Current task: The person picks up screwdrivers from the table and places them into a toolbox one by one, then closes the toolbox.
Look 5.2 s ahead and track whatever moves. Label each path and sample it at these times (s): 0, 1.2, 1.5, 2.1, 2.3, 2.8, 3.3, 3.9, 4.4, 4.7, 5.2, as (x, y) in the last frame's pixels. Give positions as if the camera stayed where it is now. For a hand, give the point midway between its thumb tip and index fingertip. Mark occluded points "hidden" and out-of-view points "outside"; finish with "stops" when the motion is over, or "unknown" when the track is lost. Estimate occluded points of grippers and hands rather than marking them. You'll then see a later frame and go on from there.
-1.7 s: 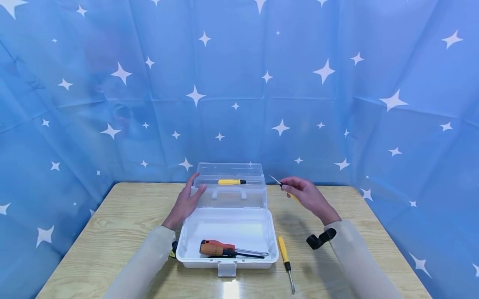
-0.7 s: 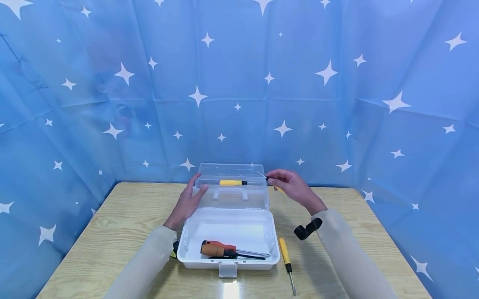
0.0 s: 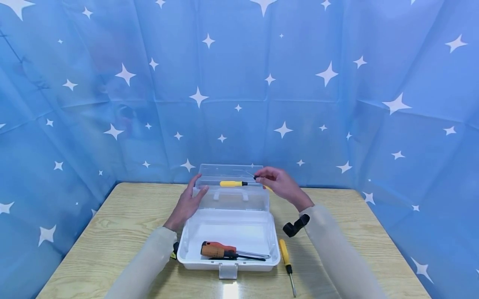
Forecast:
small yellow screwdriver: (260, 183) (244, 182) (242, 182) (240, 184) (239, 185) (238, 187) stops
right hand: (261, 178) (246, 181) (244, 182) stops

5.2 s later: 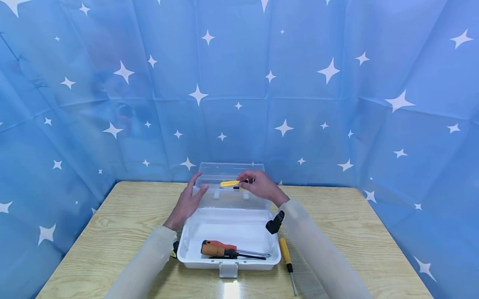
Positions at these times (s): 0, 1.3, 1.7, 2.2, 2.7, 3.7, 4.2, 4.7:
right hand: (243, 184) (246, 185) (248, 185) (253, 187) (258, 189) (273, 197) (282, 207) (287, 217)

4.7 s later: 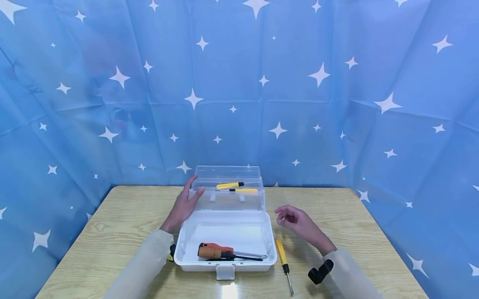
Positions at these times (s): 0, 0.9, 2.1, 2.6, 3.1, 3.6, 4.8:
yellow screwdriver with black collar: (284, 263) (284, 263) (284, 263) (287, 260) (290, 257) (292, 250) (293, 243)
right hand: (282, 218) (287, 235) (284, 244) (285, 241) (286, 240) (286, 234) (288, 231)

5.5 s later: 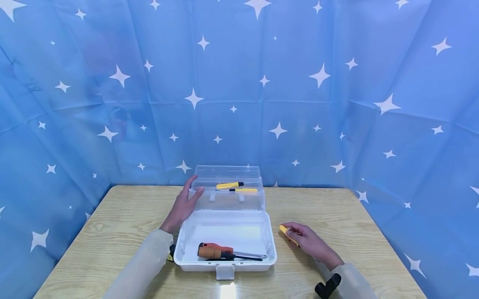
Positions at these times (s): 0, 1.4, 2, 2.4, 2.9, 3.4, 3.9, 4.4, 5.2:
yellow screwdriver with black collar: (294, 241) (301, 223) (302, 219) (302, 216) (300, 209) (298, 206) (293, 201) (287, 195) (274, 189)
right hand: (290, 229) (299, 212) (299, 208) (300, 205) (297, 199) (295, 195) (290, 190) (282, 184) (269, 179)

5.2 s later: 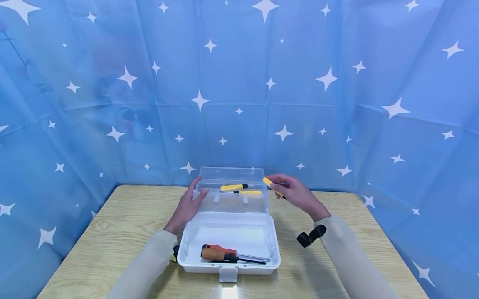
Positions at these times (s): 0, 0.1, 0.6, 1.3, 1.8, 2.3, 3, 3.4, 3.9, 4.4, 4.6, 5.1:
yellow screwdriver with black collar: (278, 192) (276, 191) (266, 186) (252, 181) (243, 182) (240, 184) (235, 185) (234, 185) (233, 187) (233, 187) (238, 185) (238, 185)
right hand: (273, 182) (272, 181) (262, 180) (251, 177) (241, 179) (238, 182) (234, 184) (234, 185) (234, 185) (235, 184) (236, 183) (237, 180)

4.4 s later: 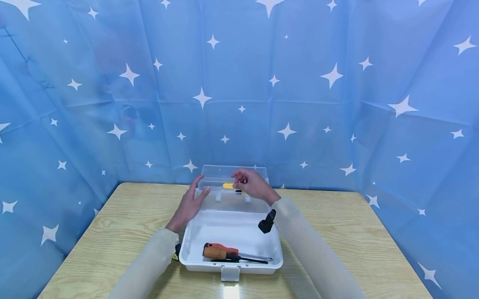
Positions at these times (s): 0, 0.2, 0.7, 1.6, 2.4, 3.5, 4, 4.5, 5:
right hand: (238, 183) (238, 182) (239, 178) (246, 176) (266, 174) (279, 186) (280, 185) (280, 183) (282, 182)

